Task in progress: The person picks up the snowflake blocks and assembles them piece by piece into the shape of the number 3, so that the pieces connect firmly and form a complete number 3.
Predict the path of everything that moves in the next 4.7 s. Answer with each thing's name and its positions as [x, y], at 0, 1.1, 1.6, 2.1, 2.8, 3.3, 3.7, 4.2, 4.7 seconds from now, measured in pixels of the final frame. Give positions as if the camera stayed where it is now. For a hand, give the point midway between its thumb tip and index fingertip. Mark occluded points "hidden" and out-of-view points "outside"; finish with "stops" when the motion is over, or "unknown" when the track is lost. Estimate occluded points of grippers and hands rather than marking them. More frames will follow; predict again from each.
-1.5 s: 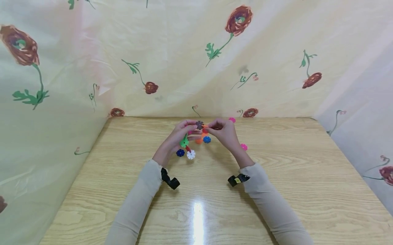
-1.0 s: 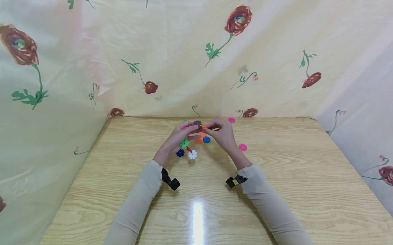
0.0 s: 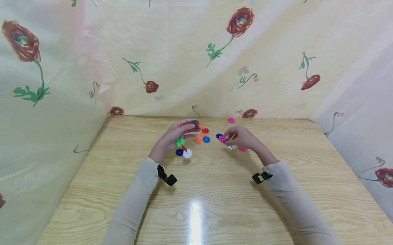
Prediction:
white snowflake block: [232, 146] [222, 142] [208, 129] [206, 130] [206, 129] [205, 128] [203, 130] stops
green, red and white snowflake block section: [184, 148] [184, 150] [182, 149] [184, 150] [186, 151] [187, 152] [192, 158] stops
left hand: [203, 123] [204, 125] [201, 124] [202, 124] [204, 127] [204, 126] [206, 129] stops
right hand: [231, 140] [230, 141] [215, 129] [213, 128] [213, 128] [212, 127] [211, 129] [212, 131] [231, 133]

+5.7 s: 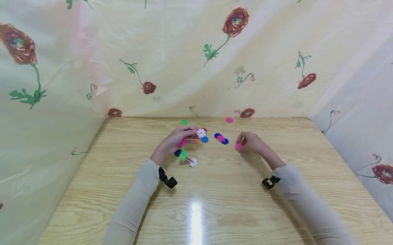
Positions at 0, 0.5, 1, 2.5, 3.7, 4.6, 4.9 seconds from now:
white snowflake block: [201, 133] [200, 132] [197, 129] [199, 131] [200, 130] [193, 125] [193, 125]
pink snowflake block: [239, 146] [224, 140] [205, 132] [205, 134] [207, 133] [199, 126] [199, 126]
green, red and white snowflake block section: [188, 159] [189, 159] [188, 156] [195, 160] [197, 165] stops
left hand: [204, 131] [204, 129] [200, 126] [204, 130] [205, 130] [198, 123] [198, 124]
right hand: [245, 147] [231, 138] [214, 133] [212, 136] [212, 134] [209, 146] [200, 163]

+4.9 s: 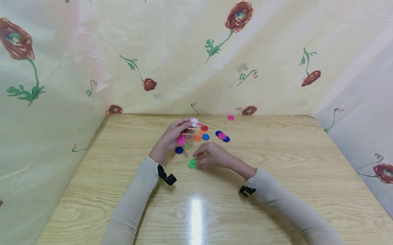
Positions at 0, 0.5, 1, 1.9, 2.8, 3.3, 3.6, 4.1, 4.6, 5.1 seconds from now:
multicolored snowflake block chain: [182, 138] [182, 138] [182, 137] [184, 138] [186, 142] [188, 145] [186, 143] stops
white snowflake block: [194, 122] [194, 122] [193, 120] [195, 120] [200, 127] [202, 132] [198, 126] [195, 120] [196, 121] [198, 124]
pink snowflake block: [200, 125] [201, 124] [199, 122] [202, 122] [206, 130] [208, 135] [204, 129] [201, 122] [202, 122] [204, 126]
green, red and white snowflake block section: [195, 164] [197, 161] [197, 153] stops
left hand: [199, 121] [199, 122] [198, 119] [200, 119] [206, 126] [207, 131] [203, 125] [199, 119] [201, 120] [203, 123]
right hand: [201, 162] [200, 163] [199, 150] [199, 154] [200, 154] [202, 158] [201, 158] [200, 153] [202, 153] [203, 156]

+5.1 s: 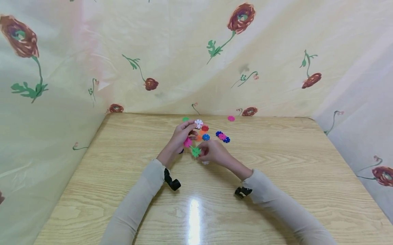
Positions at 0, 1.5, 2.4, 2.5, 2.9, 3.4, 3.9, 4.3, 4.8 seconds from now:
multicolored snowflake block chain: [189, 141] [188, 144] [186, 138] [186, 138] [185, 135] [184, 127] [188, 125] stops
white snowflake block: [198, 124] [201, 129] [193, 121] [193, 121] [190, 116] [188, 114] [193, 111] stops
pink snowflake block: [204, 126] [206, 131] [200, 122] [200, 122] [196, 116] [195, 113] [199, 110] [200, 108] [198, 107]
green, red and white snowflake block section: [200, 153] [199, 159] [199, 149] [199, 148] [200, 143] [204, 139] [207, 135] stops
left hand: [204, 123] [205, 128] [199, 120] [199, 120] [195, 117] [195, 121] [199, 122] [200, 121] [198, 119]
right hand: [204, 156] [203, 159] [207, 153] [207, 152] [207, 145] [211, 141] [214, 137] [213, 135] [205, 135]

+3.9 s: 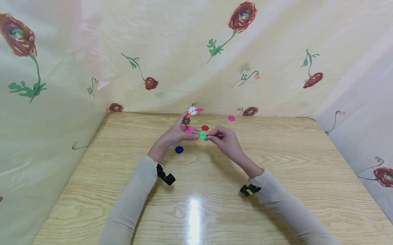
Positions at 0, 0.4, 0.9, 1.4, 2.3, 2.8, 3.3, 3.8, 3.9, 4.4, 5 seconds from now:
multicolored snowflake block chain: [188, 125] [187, 125] [187, 124] [188, 125] [189, 127] [190, 129] [190, 130] [191, 141] [191, 143] [193, 148] [193, 148]
white snowflake block: [193, 111] [193, 109] [192, 108] [195, 110] [195, 111] [199, 114] [200, 114] [202, 124] [201, 126] [206, 134] [205, 134]
pink snowflake block: [200, 110] [200, 108] [198, 107] [202, 109] [202, 112] [205, 114] [207, 115] [208, 126] [208, 128] [212, 137] [212, 136]
green, red and white snowflake block section: [208, 135] [208, 134] [206, 134] [207, 138] [206, 140] [207, 141] [208, 141] [205, 152] [205, 154] [205, 159] [204, 161]
left hand: [200, 122] [200, 121] [198, 119] [201, 121] [201, 123] [202, 125] [204, 125] [205, 126] [206, 129] [210, 134] [210, 135]
right hand: [214, 137] [213, 135] [205, 135] [205, 139] [205, 142] [207, 145] [207, 144] [206, 154] [206, 156] [205, 161] [208, 163]

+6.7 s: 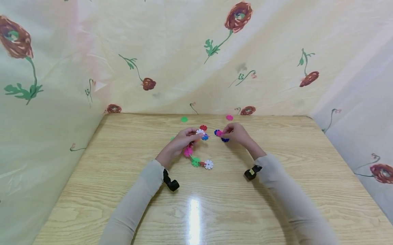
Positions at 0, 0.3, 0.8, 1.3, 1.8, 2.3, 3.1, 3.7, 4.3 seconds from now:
pink snowflake block: [219, 133] [218, 131] [214, 136] [212, 135] [211, 136] [211, 135] [207, 137] stops
right hand: [229, 135] [225, 131] [221, 134] [220, 134] [219, 134] [218, 133] [216, 135] [227, 132] [231, 139]

